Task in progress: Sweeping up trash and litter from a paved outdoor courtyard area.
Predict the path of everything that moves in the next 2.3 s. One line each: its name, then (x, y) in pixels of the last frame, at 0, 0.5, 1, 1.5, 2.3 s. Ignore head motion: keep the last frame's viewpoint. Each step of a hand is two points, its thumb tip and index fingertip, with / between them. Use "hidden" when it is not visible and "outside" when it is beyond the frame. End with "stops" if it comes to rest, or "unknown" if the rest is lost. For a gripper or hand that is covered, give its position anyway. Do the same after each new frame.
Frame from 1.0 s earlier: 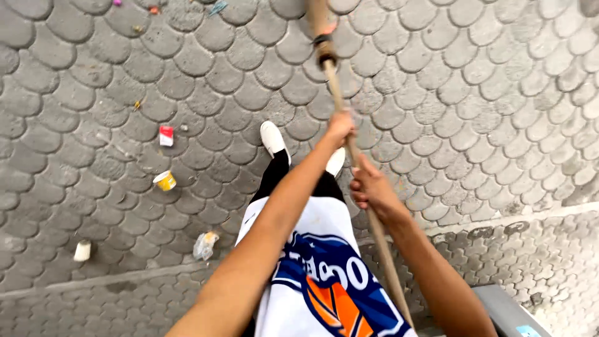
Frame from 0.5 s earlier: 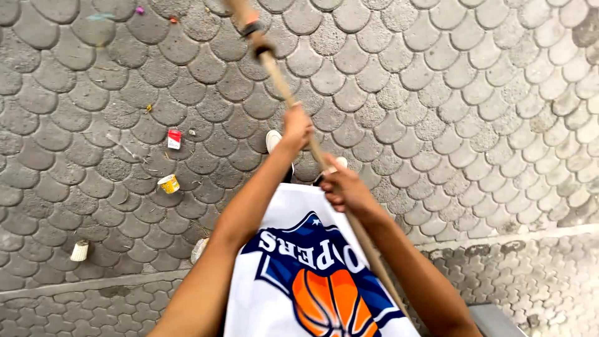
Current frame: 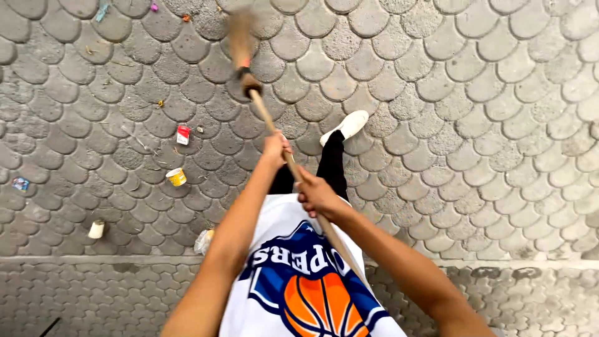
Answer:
long wooden-handled broom: (290, 161) (450, 131) (378, 141) (433, 124) (404, 88)
left hand: (280, 129)/(283, 134) (437, 89)/(439, 95) (367, 106)/(367, 108) (423, 82)/(422, 90) (400, 55)/(399, 58)
right hand: (300, 178)/(297, 175) (477, 151)/(476, 133) (411, 157)/(399, 154) (440, 131)/(440, 122) (403, 93)/(405, 83)

